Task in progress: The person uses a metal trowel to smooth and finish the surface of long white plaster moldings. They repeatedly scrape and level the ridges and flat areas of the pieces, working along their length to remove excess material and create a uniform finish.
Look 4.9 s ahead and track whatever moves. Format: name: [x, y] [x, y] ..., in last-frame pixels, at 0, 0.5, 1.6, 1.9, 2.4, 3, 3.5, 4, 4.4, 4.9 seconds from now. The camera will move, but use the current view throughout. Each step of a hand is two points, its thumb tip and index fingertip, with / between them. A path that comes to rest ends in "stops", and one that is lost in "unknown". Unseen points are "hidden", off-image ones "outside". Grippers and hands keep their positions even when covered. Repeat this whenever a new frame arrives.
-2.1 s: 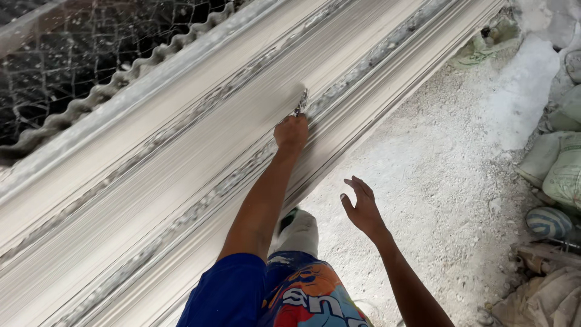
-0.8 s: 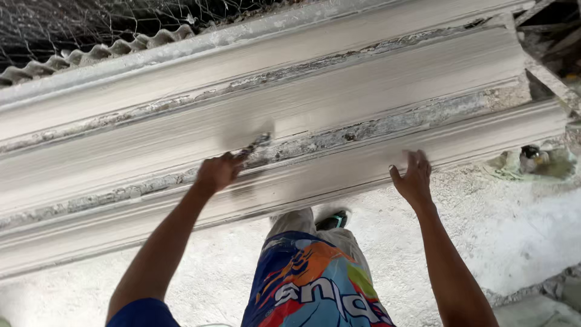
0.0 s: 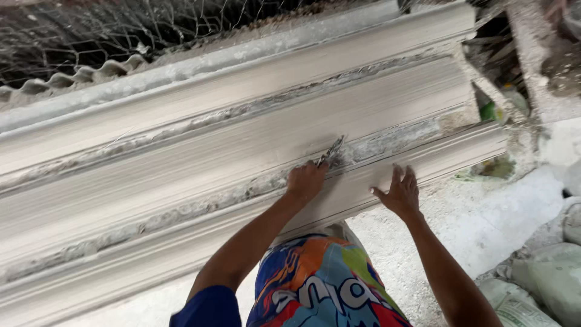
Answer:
metal trowel with purple handle: [328, 154] [355, 146] [404, 127] [410, 124] [400, 124] [446, 117] [339, 196] [245, 288] outside outside
left hand: [316, 174]/[320, 165] [348, 165]/[349, 159] [398, 146]/[398, 138] [398, 143]/[398, 135] [405, 139]/[405, 133] [438, 132]/[437, 127] [345, 214]/[337, 208] [257, 304]/[246, 295] outside outside
right hand: [371, 189]/[397, 163] [398, 168]/[417, 145] [432, 129]/[441, 112] [433, 131]/[444, 111] [433, 130]/[445, 110] [434, 130]/[450, 112] [427, 134]/[430, 117] [275, 260]/[268, 261] [206, 285]/[201, 284] outside

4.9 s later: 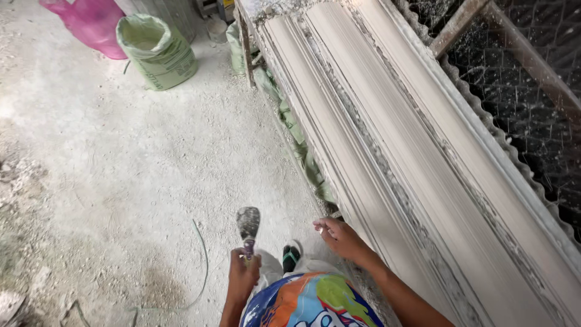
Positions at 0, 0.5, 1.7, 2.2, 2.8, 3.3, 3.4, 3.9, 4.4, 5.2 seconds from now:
metal trowel with purple handle: [248, 234] [273, 143] hidden [346, 45] [350, 41] [354, 42] [355, 42] [357, 43] [359, 40] [359, 32]
left hand: [259, 256]/[251, 254] [265, 148]/[264, 159] [343, 31]/[345, 28] [346, 49]/[342, 49] [342, 44]/[340, 44] [354, 46]/[352, 50] [349, 43]/[348, 45] [352, 45]/[352, 47] [350, 45]/[349, 44] [347, 32]/[349, 33]
right hand: [323, 231]/[316, 224] [319, 168]/[316, 165] [366, 50]/[368, 53] [356, 36]/[358, 42] [375, 34]/[370, 40] [377, 35]/[384, 37] [378, 34]/[385, 31] [376, 30]/[377, 32] [375, 30]/[377, 32] [368, 28]/[369, 32]

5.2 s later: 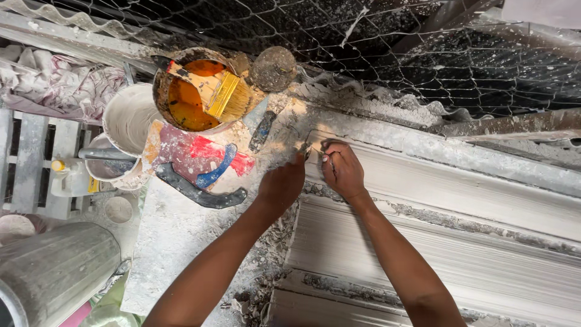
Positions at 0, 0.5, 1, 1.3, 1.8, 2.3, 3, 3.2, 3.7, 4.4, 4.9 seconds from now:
metal trowel with purple handle: [304, 150] [306, 142] [308, 134] [310, 129] [323, 138] [338, 149] [395, 166] [396, 162] [337, 145] [352, 150] [412, 159]
left hand: [296, 169]/[294, 161] [307, 145]/[304, 140] [311, 126]/[305, 128] [304, 149]/[301, 145] [297, 135]/[297, 131] [338, 141]/[334, 133] [380, 176]/[377, 156] [382, 165]/[378, 153] [323, 151]/[322, 141] [342, 153]/[343, 147] [412, 155]/[406, 146]
right hand: [325, 155]/[329, 157] [326, 148]/[330, 151] [328, 145]/[329, 143] [328, 146]/[331, 146] [333, 144]/[329, 139] [344, 189]/[356, 156] [411, 184]/[403, 163] [411, 175]/[401, 162] [355, 156]/[347, 142] [513, 248]/[521, 230] [527, 260]/[535, 249]

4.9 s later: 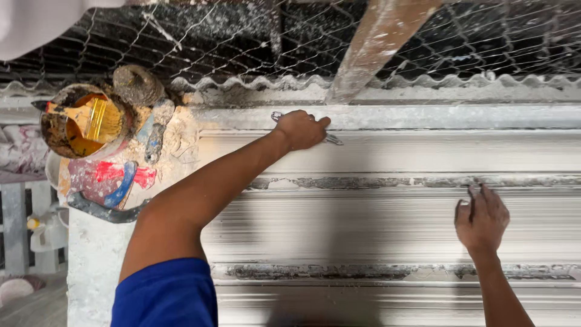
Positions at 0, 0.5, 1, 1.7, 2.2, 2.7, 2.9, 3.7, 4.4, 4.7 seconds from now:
metal trowel with purple handle: [320, 134] [305, 132] [296, 133] [361, 134] [417, 135] [435, 135] [463, 126] [450, 129] [494, 134] outside
left hand: [316, 131]/[313, 124] [288, 130]/[290, 121] [274, 127]/[283, 124] [352, 133]/[346, 126] [404, 136]/[398, 131] [423, 137]/[418, 133] [457, 129]/[447, 124] [441, 133]/[464, 129] [488, 137]/[500, 131] outside
right hand: [466, 204]/[473, 191] [487, 216]/[493, 201] [488, 214]/[496, 198] [488, 217]/[495, 199] [485, 221]/[492, 203] [468, 216]/[479, 200] [448, 221]/[457, 205] outside outside [575, 200]/outside

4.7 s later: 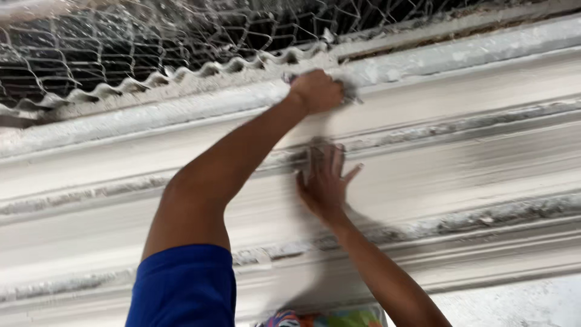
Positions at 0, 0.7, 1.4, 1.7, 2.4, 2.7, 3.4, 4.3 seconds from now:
metal trowel with purple handle: [343, 94] [359, 86] [444, 78] [407, 85] [463, 76] [542, 65] outside outside
left hand: [318, 101]/[315, 99] [337, 97]/[334, 95] [430, 86]/[423, 82] [392, 88]/[409, 87] [447, 80]/[465, 76] [527, 69]/[532, 65] outside outside
right hand: [302, 176]/[315, 150] [469, 133]/[479, 111] [454, 141]/[464, 118] [518, 139]/[536, 110] outside outside [580, 121]/outside outside

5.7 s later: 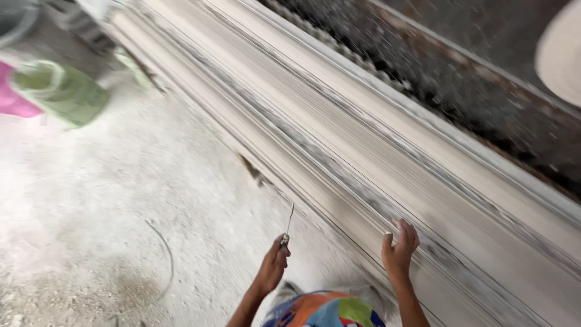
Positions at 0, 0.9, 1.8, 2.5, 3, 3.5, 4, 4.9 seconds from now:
metal trowel with purple handle: [287, 233] [190, 128] [219, 16] [215, 17] [213, 14] [203, 9] [190, 35] [202, 8]
left hand: [286, 244]/[286, 235] [199, 133]/[193, 131] [227, 20]/[218, 22] [222, 17]/[214, 18] [217, 14]/[208, 14] [207, 9]/[203, 9] [182, 36]/[190, 45] [188, 10]/[195, 10]
right hand: [390, 235]/[397, 221] [281, 93]/[283, 82] [271, 69]/[283, 63] [269, 71]/[281, 65] [268, 72]/[281, 66] [267, 70]/[281, 66] [267, 68]/[280, 64] [251, 80]/[273, 88]

